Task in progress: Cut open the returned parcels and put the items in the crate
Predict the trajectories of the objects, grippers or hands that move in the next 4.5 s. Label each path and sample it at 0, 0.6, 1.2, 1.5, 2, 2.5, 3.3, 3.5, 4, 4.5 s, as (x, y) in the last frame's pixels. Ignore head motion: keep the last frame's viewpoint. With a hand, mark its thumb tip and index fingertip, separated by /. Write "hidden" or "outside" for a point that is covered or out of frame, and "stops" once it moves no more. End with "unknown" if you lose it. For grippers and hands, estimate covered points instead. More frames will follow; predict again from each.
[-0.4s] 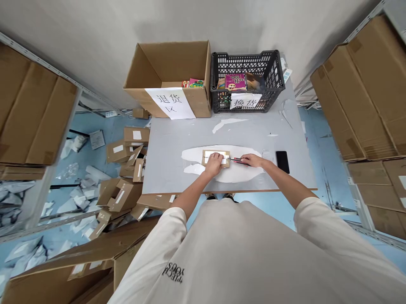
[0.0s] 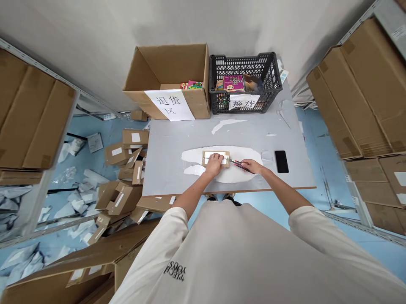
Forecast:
red and black utility knife: (240, 165) (241, 164) (238, 166) (241, 162) (236, 163) (235, 162) (234, 159) (245, 157) (249, 154) (261, 155)
left hand: (222, 167)/(223, 160) (222, 166)/(224, 159) (224, 166)/(229, 160) (221, 160)/(224, 151) (220, 159)/(223, 150) (220, 157)/(223, 150) (220, 157)/(223, 151) (221, 158)/(222, 150) (206, 164)/(204, 156) (204, 166)/(203, 159)
right hand: (239, 165)/(239, 167) (240, 162)/(242, 165) (238, 165)/(239, 167) (244, 161)/(241, 163) (240, 167)/(236, 160) (237, 167)/(235, 161) (239, 163)/(237, 158) (246, 161)/(245, 155) (250, 159)/(251, 157) (258, 160)/(263, 158)

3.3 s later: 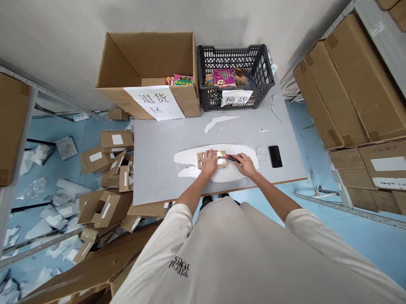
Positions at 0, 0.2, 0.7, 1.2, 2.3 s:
red and black utility knife: (232, 159) (243, 156) (246, 152) (257, 153) (256, 158)
left hand: (217, 157)/(219, 151) (218, 159)/(218, 150) (203, 166)/(200, 158) (200, 168)/(198, 161) (203, 175)/(207, 169)
right hand: (236, 162)/(233, 157) (242, 159)/(241, 153) (246, 157)/(247, 154) (254, 157)/(258, 155) (227, 158)/(223, 153)

